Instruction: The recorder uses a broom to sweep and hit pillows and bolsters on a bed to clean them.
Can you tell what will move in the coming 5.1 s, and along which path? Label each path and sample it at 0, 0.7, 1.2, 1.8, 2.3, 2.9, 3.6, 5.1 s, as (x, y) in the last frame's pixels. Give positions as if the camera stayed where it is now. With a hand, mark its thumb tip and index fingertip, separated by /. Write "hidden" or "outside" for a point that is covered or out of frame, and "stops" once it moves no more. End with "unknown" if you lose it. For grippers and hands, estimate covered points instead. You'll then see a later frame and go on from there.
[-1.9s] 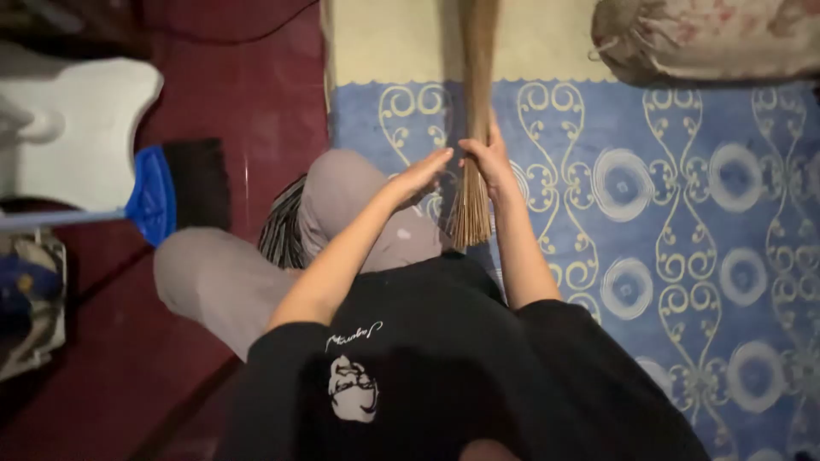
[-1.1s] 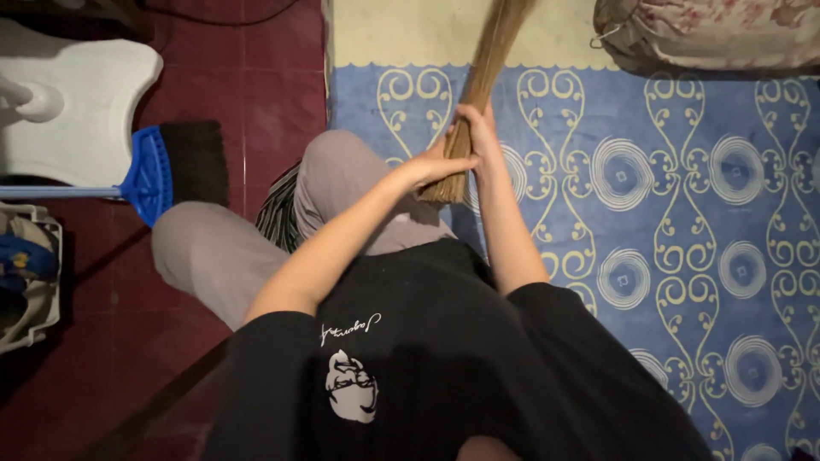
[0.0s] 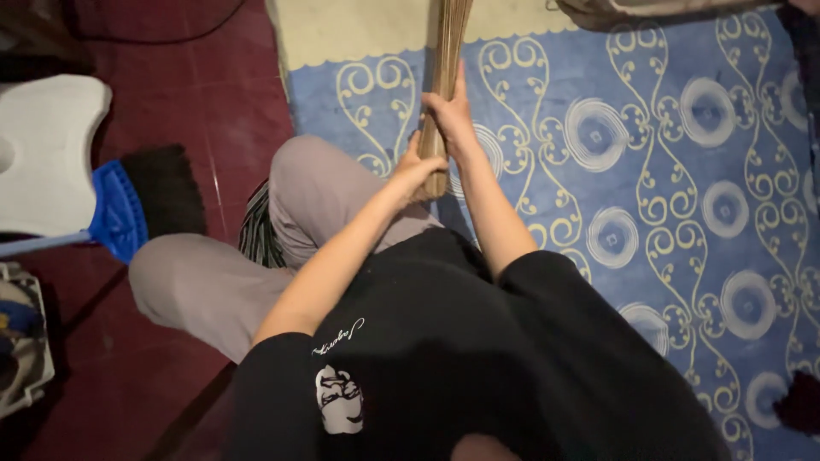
brown stick broom: (445, 70) (455, 53) (589, 96) (716, 253) (499, 172) (508, 130) (508, 21) outside
left hand: (446, 164)/(430, 127) (446, 187)/(426, 133) (487, 201)/(477, 151) (446, 182)/(437, 148) (436, 159)/(414, 123) (435, 161)/(409, 129) (414, 123)/(385, 95) (391, 92)/(375, 58)
right hand: (422, 100)/(455, 57) (426, 110)/(468, 60) (552, 141)/(591, 109) (635, 272)/(689, 269) (499, 290)/(517, 237) (496, 198)/(519, 154) (486, 99)/(497, 62) (446, 100)/(449, 40)

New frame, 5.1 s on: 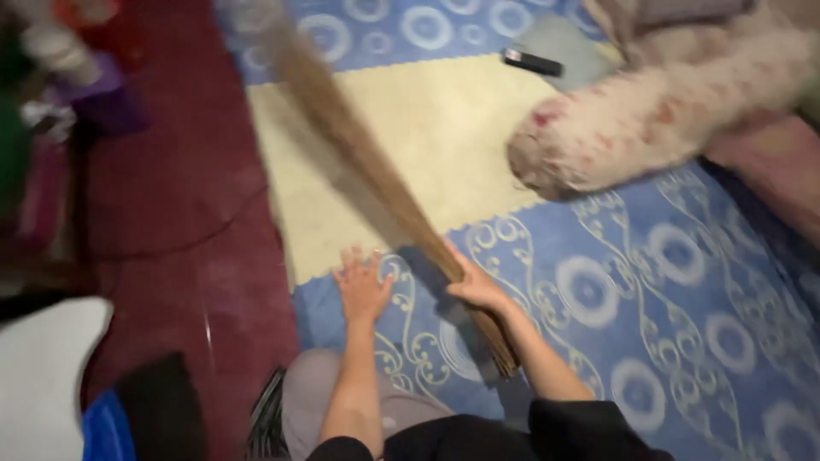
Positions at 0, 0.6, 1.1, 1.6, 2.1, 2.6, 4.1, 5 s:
brown stick broom: (382, 182) (371, 249) (470, 254) (529, 289) (546, 330) (559, 352) (462, 249) (467, 253)
left hand: (394, 278)/(376, 250) (378, 287)/(366, 267) (388, 293)/(374, 265) (397, 290)/(384, 261) (398, 288)/(385, 257) (403, 288)/(391, 257) (436, 323)/(426, 291) (459, 326)/(450, 295)
right hand: (450, 288)/(444, 237) (450, 355)/(438, 299) (488, 351)/(495, 302) (527, 356)/(554, 312) (550, 437)/(571, 384) outside/(599, 441) (477, 321)/(486, 277) (479, 321)/(486, 276)

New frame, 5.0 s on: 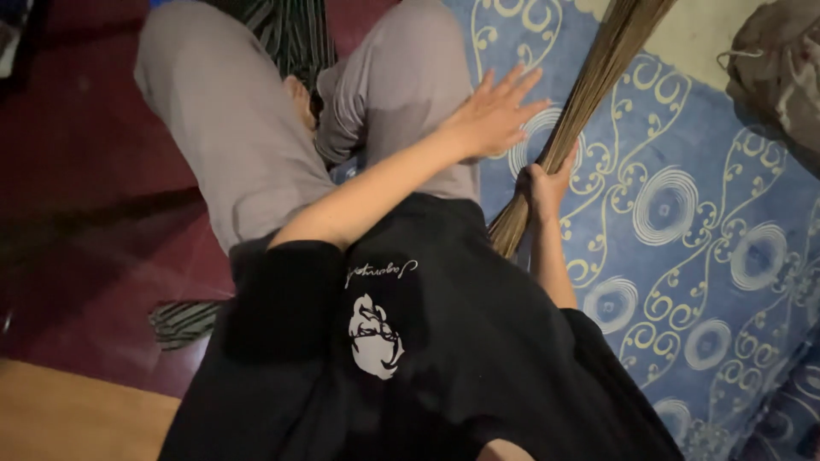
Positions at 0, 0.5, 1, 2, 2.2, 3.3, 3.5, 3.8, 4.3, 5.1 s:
brown stick broom: (589, 90) (582, 88) (668, 68) (502, 149) (511, 125) (573, 171) (563, 106) (517, 47) (499, 32) (572, 39)
left hand: (525, 137)/(548, 100) (531, 143)/(555, 100) (504, 115)/(524, 70) (483, 33)/outside (480, 23)/outside (493, 30)/outside (498, 32)/outside (490, 19)/outside (498, 43)/outside outside
right hand: (531, 164)/(578, 132) (524, 164)/(571, 136) (569, 150)/(620, 126) (463, 248)/(505, 209) (479, 261)/(514, 224) (512, 240)/(566, 214) (496, 189)/(548, 155) (483, 186)/(527, 137) (483, 170)/(516, 116) (498, 138)/(546, 123)

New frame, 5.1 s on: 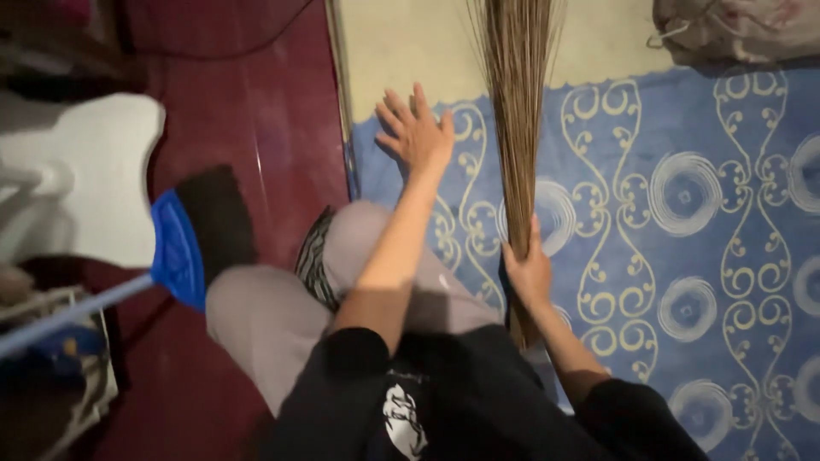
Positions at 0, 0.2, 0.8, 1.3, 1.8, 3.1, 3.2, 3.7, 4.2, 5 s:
brown stick broom: (518, 134) (518, 117) (513, 125) (503, 113) (431, 182) outside outside outside outside outside
left hand: (451, 114)/(415, 82) (449, 110)/(423, 77) (441, 121)/(421, 90) (392, 233)/(388, 201) (242, 419)/(243, 395) outside/(215, 415) outside/(217, 414) outside outside outside
right hand: (503, 245)/(538, 213) (501, 229)/(533, 198) (494, 227)/(525, 200) (485, 220)/(520, 188) (460, 365)/(475, 319) outside outside outside outside outside

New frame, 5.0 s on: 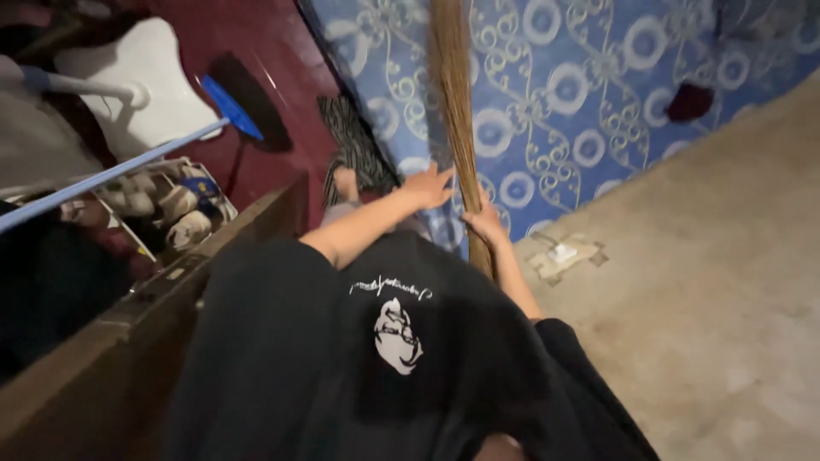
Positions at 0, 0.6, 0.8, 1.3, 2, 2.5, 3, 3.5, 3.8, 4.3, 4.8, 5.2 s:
brown stick broom: (457, 115) (446, 89) (508, 156) (508, 184) (464, 178) (472, 163) (477, 171) (392, 203) (434, 208) (491, 225) (444, 245) (502, 261)
left hand: (452, 194)/(453, 168) (489, 209)/(482, 178) (507, 242)/(504, 221) (498, 269)/(494, 241) (487, 278)/(493, 237) (496, 297)/(501, 259) (445, 303)/(451, 261) (425, 333)/(434, 293) (430, 357)/(443, 315) (457, 356)/(461, 325) (472, 362)/(474, 340) (466, 382)/(467, 358)
right hand: (460, 214)/(476, 178) (465, 176)/(463, 153) (499, 189)/(487, 194) (492, 216)/(484, 214) (484, 227)/(476, 230) (460, 195)/(452, 209) (484, 194)/(468, 211) (416, 239)/(402, 246) (440, 229)/(423, 243) (477, 240)/(463, 253) (448, 257)/(438, 275) (484, 271)/(465, 284)

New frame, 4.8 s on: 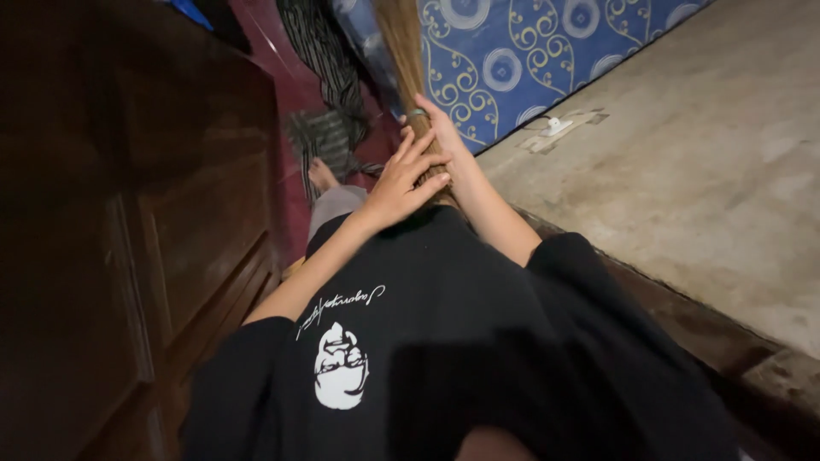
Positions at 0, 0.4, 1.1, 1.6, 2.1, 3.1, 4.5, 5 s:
brown stick broom: (409, 77) (481, 100) (406, 59) (359, 66) (370, 92) (409, 101) (414, 122) (356, 116)
left hand: (445, 181)/(447, 162) (436, 194)/(438, 178) (334, 121)/(329, 82) (187, 87)/(181, 69) (274, 98)/(258, 66) (417, 237)/(430, 198) (410, 227)/(407, 194) (410, 234)/(408, 199)
right hand: (416, 94)/(407, 120) (461, 119)/(442, 138) (395, 96)/(399, 85) (378, 133)/(383, 103) (389, 141)/(386, 160) (413, 134)/(407, 143) (409, 167)/(422, 133) (393, 193)/(398, 157)

